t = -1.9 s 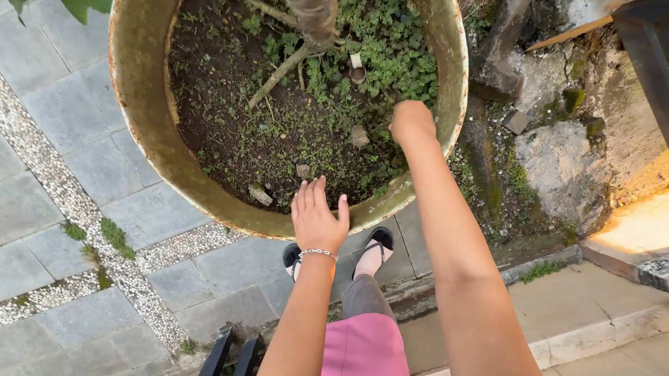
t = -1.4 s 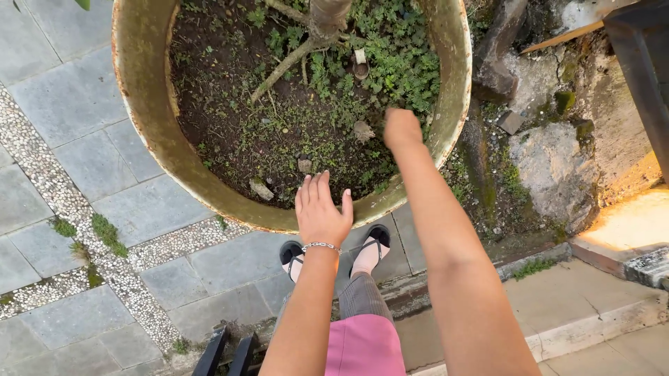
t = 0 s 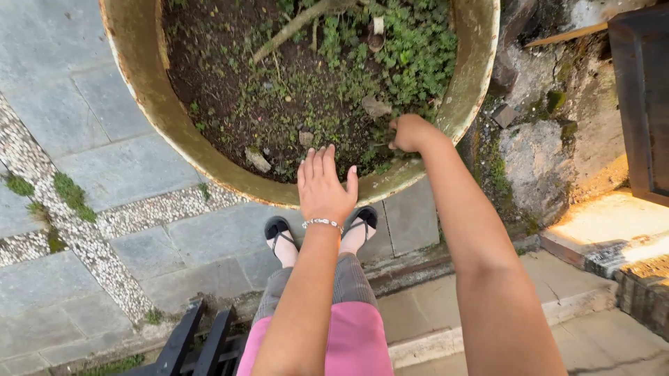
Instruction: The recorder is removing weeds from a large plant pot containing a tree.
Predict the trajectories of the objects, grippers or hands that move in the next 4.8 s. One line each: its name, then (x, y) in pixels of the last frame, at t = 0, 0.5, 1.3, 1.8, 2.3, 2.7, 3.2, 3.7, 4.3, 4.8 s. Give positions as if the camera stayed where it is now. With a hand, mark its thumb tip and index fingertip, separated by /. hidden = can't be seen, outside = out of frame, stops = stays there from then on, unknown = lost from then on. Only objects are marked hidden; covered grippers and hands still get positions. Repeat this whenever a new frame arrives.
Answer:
handful of small weeds with soil: (401, 153) hidden hidden hidden hidden hidden (415, 121) (422, 98) hidden hidden
right hand: (403, 140)/(402, 127) (389, 152)/(394, 140) (383, 150)/(393, 141) (374, 164)/(378, 159) (416, 131)/(425, 111) (411, 130)/(424, 118) (411, 144)/(408, 132) (425, 112)/(428, 93) (410, 125)/(402, 109) (396, 119)/(401, 78)

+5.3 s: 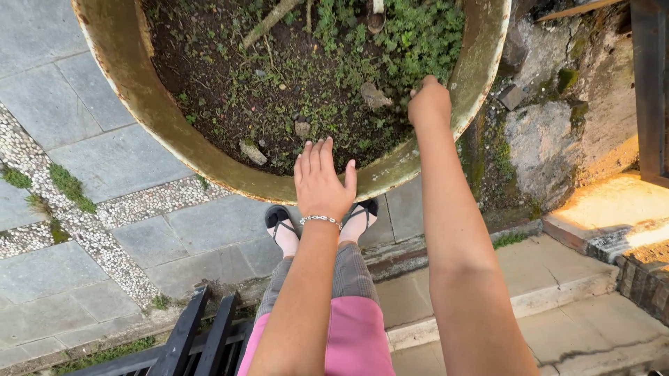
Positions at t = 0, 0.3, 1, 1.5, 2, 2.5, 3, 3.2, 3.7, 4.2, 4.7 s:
right hand: (413, 99)/(418, 88) (370, 117)/(381, 94) (398, 129)/(395, 110) (374, 138)/(375, 129) (369, 141)/(360, 136) (389, 113)/(381, 90) (386, 78)/(397, 55) (408, 83)/(396, 66) (430, 68)/(443, 63) (416, 94)/(415, 83) (395, 90)/(396, 81)

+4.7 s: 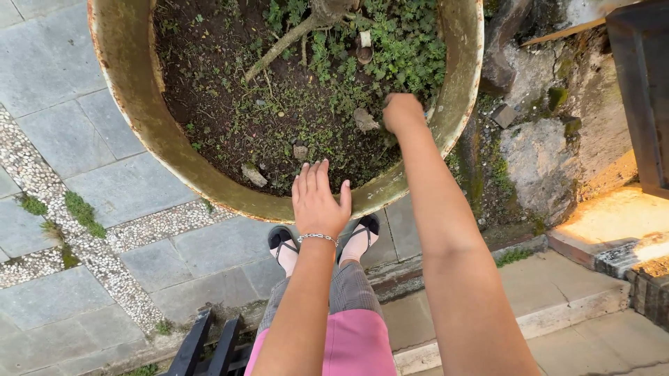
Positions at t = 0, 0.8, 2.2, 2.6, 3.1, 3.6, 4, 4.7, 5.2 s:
left hand: (345, 183)/(322, 160) (244, 179)/(230, 159) (236, 154)/(217, 134) (251, 162)/(243, 137) (268, 164)/(262, 140) (270, 168)/(263, 143) stops
right hand: (387, 112)/(388, 103) (339, 122)/(338, 97) (341, 82)/(347, 81) (347, 44)/(338, 70) (337, 85)/(342, 83) (316, 57)/(341, 57) (327, 70)/(332, 66) (320, 78)/(323, 62) (347, 75)/(359, 69)

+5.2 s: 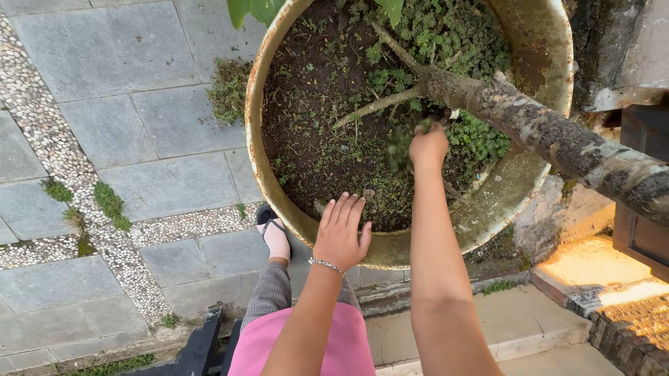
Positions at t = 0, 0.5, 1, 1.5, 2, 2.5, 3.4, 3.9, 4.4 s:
handful of small weeds with soil: (422, 128) (410, 125) (395, 121) (388, 108) (381, 94) (374, 80) (364, 102) (210, 111) hidden
left hand: (367, 224)/(361, 198) (366, 225)/(360, 199) (364, 222)/(359, 197) (333, 191)/(330, 166) (340, 192)/(337, 166) (340, 193)/(336, 165) (308, 181)/(301, 155) (146, 180)/(153, 154) (212, 186)/(214, 164)
right hand: (418, 131)/(427, 126) (406, 108)/(432, 107) (388, 117)/(395, 117) (388, 67)/(402, 59) (375, 81)/(394, 79) (372, 85)/(380, 79) (348, 99)/(357, 97) (201, 117)/(218, 100) (272, 123)/(274, 120)

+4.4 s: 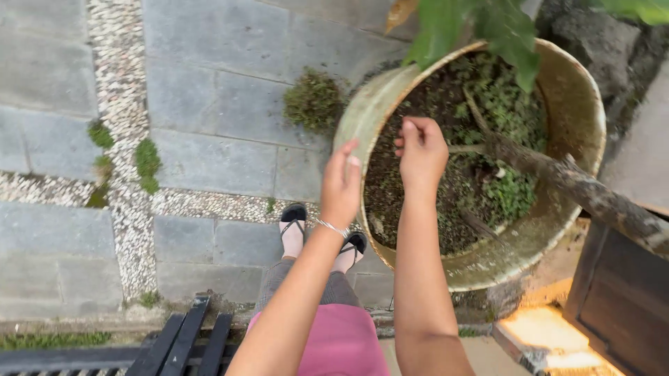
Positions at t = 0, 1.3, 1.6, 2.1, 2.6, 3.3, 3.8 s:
bunch of green leafy weeds: hidden (486, 127) (486, 119) (484, 106) (483, 93) (450, 84) (474, 86)
left hand: (356, 158)/(355, 141) (432, 198)/(433, 175) (433, 199)/(432, 176) (432, 199)/(432, 177) (432, 200)/(432, 176) (432, 204)/(433, 181) (434, 206)/(435, 181)
right hand: (404, 125)/(402, 124) (484, 140)/(492, 135) (470, 127)/(477, 115) (464, 128)/(467, 127) (478, 103)/(478, 104) (443, 82)/(452, 90) (468, 89)/(471, 88)

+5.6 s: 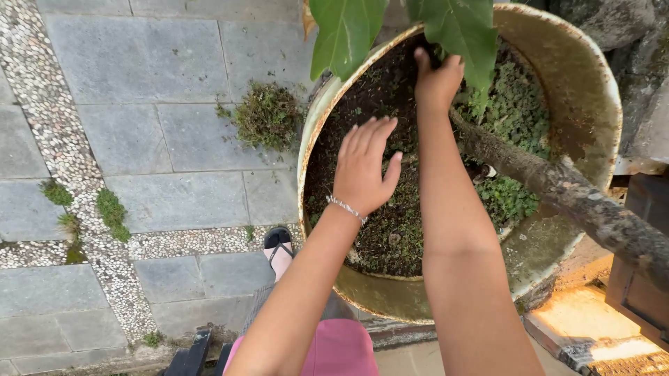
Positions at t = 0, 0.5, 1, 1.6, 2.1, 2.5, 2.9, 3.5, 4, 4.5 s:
bunch of green leafy weeds: (440, 82) (440, 79) (443, 52) (522, 225) (496, 196) (480, 179) (490, 197) (490, 208) (424, 173) (431, 183)
left hand: (395, 155)/(392, 119) (390, 163)/(385, 128) (388, 176)/(381, 143) (401, 257)/(399, 228) (451, 268)/(456, 246) (449, 255)/(453, 235) (439, 260)/(439, 238) (420, 256)/(417, 234) (390, 259)/(388, 237) (384, 260)/(381, 235)
right hand: (418, 51)/(450, 41) (453, 67)/(447, 68) (432, 67)/(436, 51) (513, 221)/(510, 215) (484, 199)/(502, 193) (481, 194)/(489, 175) (481, 199)/(486, 189) (473, 208)/(472, 203) (410, 175)/(438, 172) (422, 178)/(424, 172)

